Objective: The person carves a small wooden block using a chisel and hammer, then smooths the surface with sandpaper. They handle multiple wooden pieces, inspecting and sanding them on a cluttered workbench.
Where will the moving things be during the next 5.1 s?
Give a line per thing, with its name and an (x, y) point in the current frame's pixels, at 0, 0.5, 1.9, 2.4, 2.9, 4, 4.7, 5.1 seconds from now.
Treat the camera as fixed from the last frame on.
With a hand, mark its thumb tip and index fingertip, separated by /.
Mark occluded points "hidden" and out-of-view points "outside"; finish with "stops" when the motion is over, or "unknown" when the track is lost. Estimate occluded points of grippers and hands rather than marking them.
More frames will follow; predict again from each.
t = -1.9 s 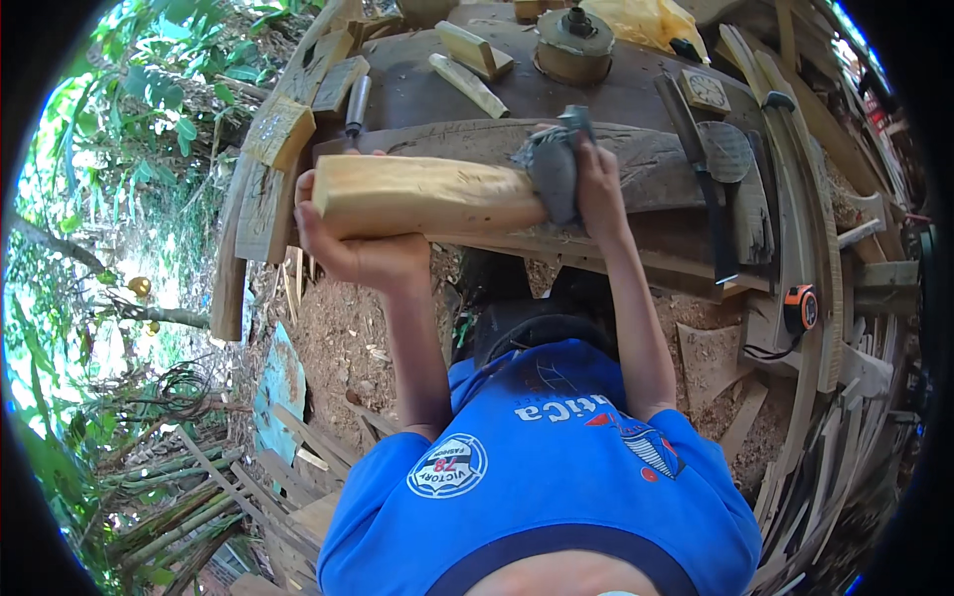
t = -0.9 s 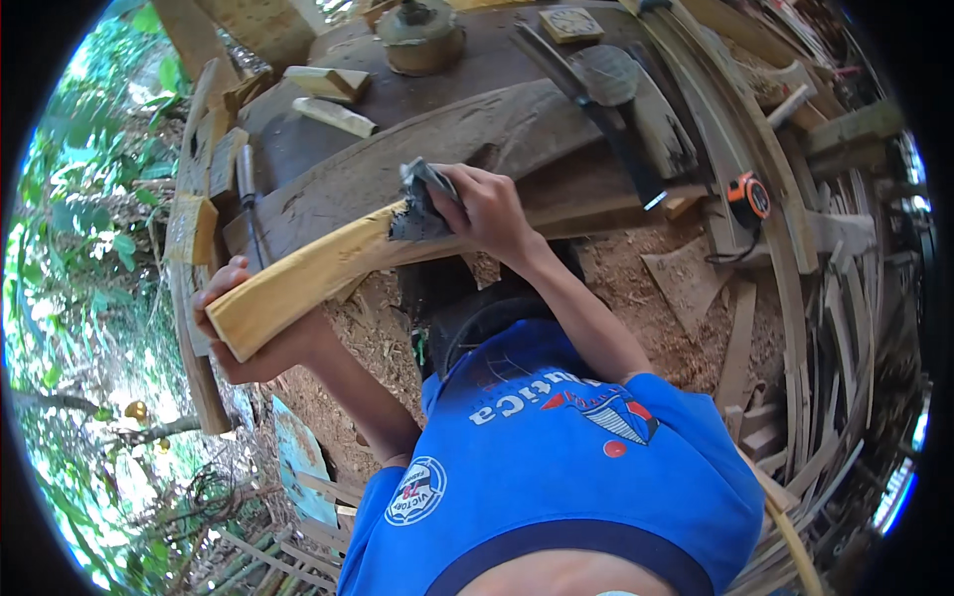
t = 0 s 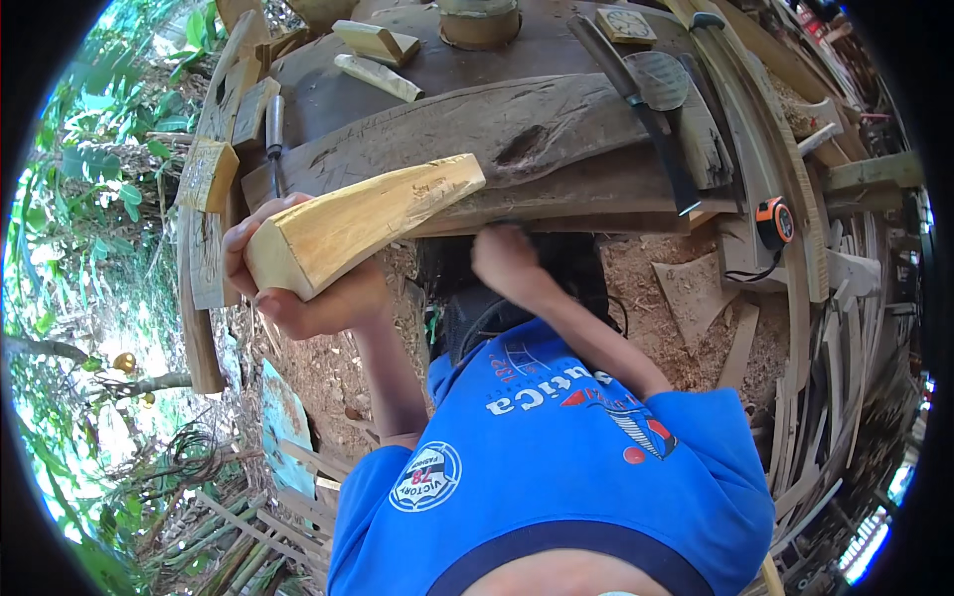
tapered yellow wooden block: (362, 218) (352, 219) (373, 211) (353, 147) (377, 77) (375, 81) (368, 83) (356, 91)
grey-blue cloth rag: (657, 193) (556, 82) (469, 16) stops
large wide-bladed chisel: (644, 112) hidden (556, 144) (563, 114) (571, 41) (544, 34) (545, 39) (511, 50)
left hand: (246, 303)/(231, 224) (245, 283)/(247, 204) (326, 244)/(332, 188) (290, 151)/(311, 109) (288, 29)/(325, 13) (260, 48)/(293, 23) (274, 32)/(306, 8) (253, 50)/(296, 21)
right hand: (473, 257)/(481, 256) (573, 100)/(578, 47) (512, 132)/(556, 111) (545, 65)/(591, 61) (560, 19)/(594, 3) (519, 16)/(551, 6) (531, 17)/(546, 21) (463, 39)/(483, 37)

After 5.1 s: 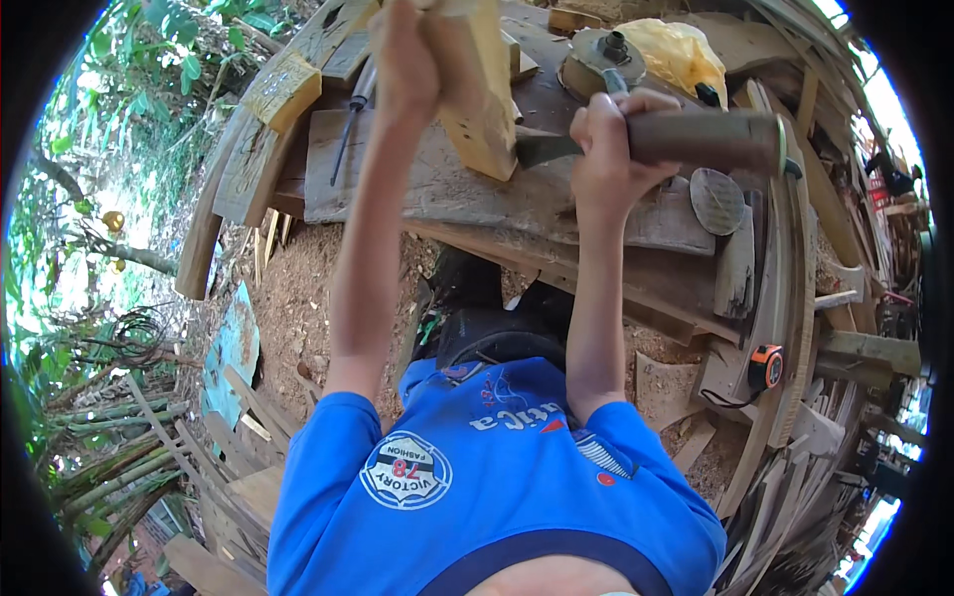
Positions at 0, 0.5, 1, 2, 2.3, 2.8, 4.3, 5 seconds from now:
tapered yellow wooden block: (475, 89) (471, 83) (468, 79) (455, 74) (431, 61) (408, 48) (419, 46) (415, 56)
large wide-bladed chisel: (641, 140) (766, 186) (620, 108) (639, 189) (647, 208) (638, 198) (615, 207) (615, 207)
long curved wooden beam: (801, 268) (801, 268) (801, 268) (801, 268) (801, 268) (801, 268) (811, 265) (673, 136)
left hand: outside outside outside (504, 140)/(474, 101) (456, 73)/(435, 77) (418, 70)/(380, 59) (427, 96)/(415, 72) (546, 179)/(565, 116)
right hand: (597, 100)/(614, 107) (778, 151)/(778, 157) (575, 82)/(588, 95) (653, 161)/(655, 165) (683, 205)/(676, 201) (677, 199)/(663, 197) (792, 397)/(813, 397) (791, 430)/(834, 422)

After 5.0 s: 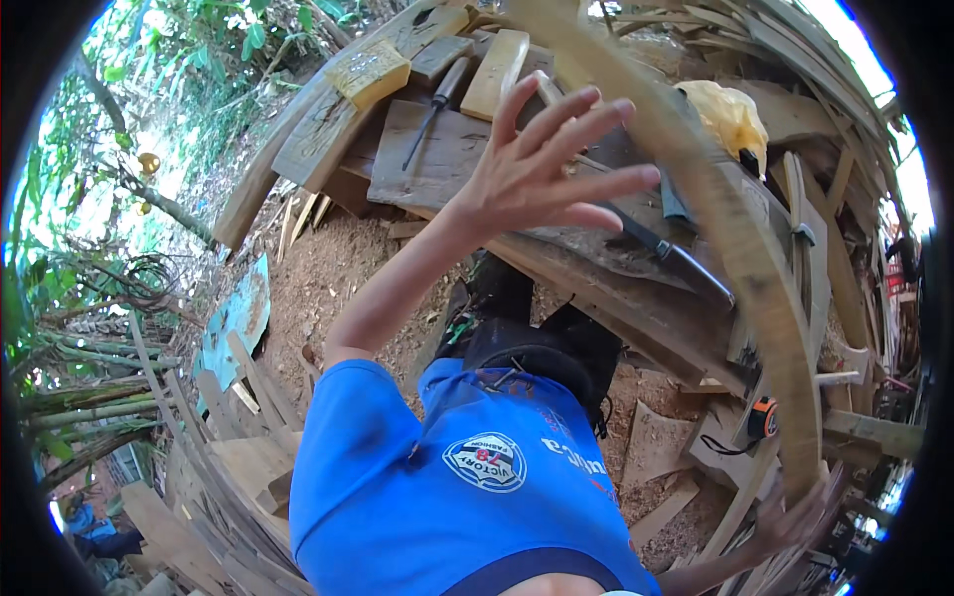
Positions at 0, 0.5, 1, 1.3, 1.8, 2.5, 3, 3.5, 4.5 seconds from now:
grey-blue cloth rag: (674, 197) (674, 197) (674, 197) (674, 197) (674, 197) (674, 197) (674, 197) (679, 183) (447, 62)
large wide-bladed chisel: (663, 250) (663, 250) (663, 250) (650, 245) (776, 329) (789, 314) (778, 327) stops
narrow chisel with grey handle: (437, 104) (437, 104) (437, 104) (437, 104) (434, 83) (769, 212) (784, 251) stops
long curved wooden beam: (715, 194) (525, 265) (556, 228) (649, 269) (649, 269) (649, 269) (649, 269) (597, 250) (559, 244)
left hand: (610, 206)/(641, 154) (455, 259)/(477, 210) (468, 231)/(485, 181) (459, 150)/(450, 118) (399, 99)/(407, 108) (755, 227)/(761, 235) (785, 285)/(776, 285) (639, 170)/(664, 165) (518, 279)/(530, 223)
right hand: (785, 475)/(825, 470) (668, 384)/(703, 346) (701, 303)/(716, 277) (702, 282)/(711, 270) (806, 397)/(794, 393) (792, 362)/(789, 366) (758, 339)/(765, 342) (683, 309)/(705, 298) (657, 305)/(699, 270)

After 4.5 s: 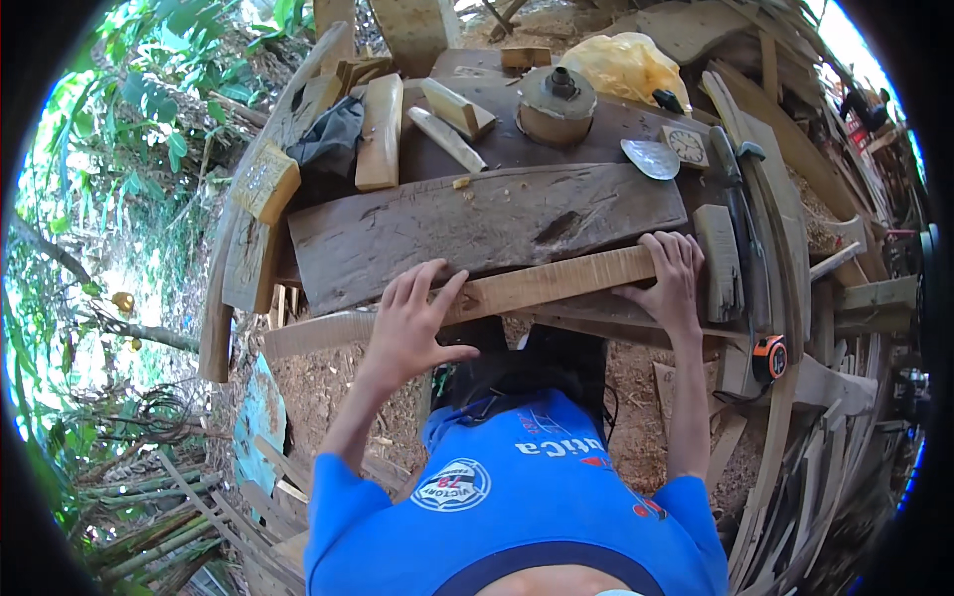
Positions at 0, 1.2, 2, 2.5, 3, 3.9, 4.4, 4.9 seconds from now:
long curved wooden beam: (480, 297) (509, 235) (532, 244) (574, 249) (522, 246) (562, 248) (518, 240) (511, 242)
round grey sanding disc: (650, 158) (650, 158) (664, 143) (639, 173) (637, 189) (633, 219) (630, 243) (681, 233)
left hand: (468, 328)/(458, 272) (464, 279)/(456, 212) (654, 176)/(658, 126) (574, 181)/(604, 173) (618, 260)/(626, 204) (646, 269)/(654, 203) (454, 262)/(439, 214) (448, 259)/(417, 223)
right hand: (618, 292)/(648, 241) (621, 243)/(630, 184) (622, 264)/(650, 217) (611, 263)/(644, 224) (611, 250)/(639, 217) (687, 241)/(695, 218) (589, 265)/(602, 220) (651, 244)/(649, 226)

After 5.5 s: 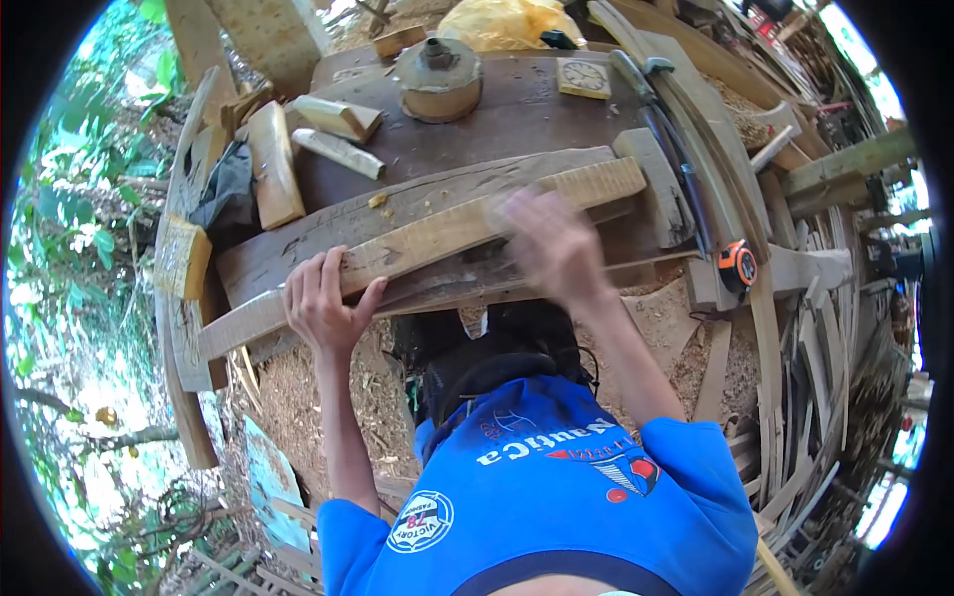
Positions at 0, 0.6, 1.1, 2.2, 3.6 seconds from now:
long curved wooden beam: (417, 243) (416, 243) (406, 246) (378, 260) (396, 249)
round grey sanding disc: (517, 209) (530, 200) (470, 225) hidden hidden
left hand: (382, 274)/(341, 247) (383, 277)/(346, 244) (383, 278)/(344, 245) (401, 241)/(391, 193) (378, 262)/(342, 223)
right hand: (537, 216)/(534, 188) (534, 212)/(535, 192) (494, 234)/(481, 216) (409, 296)/(390, 260) (586, 170)/(578, 166)

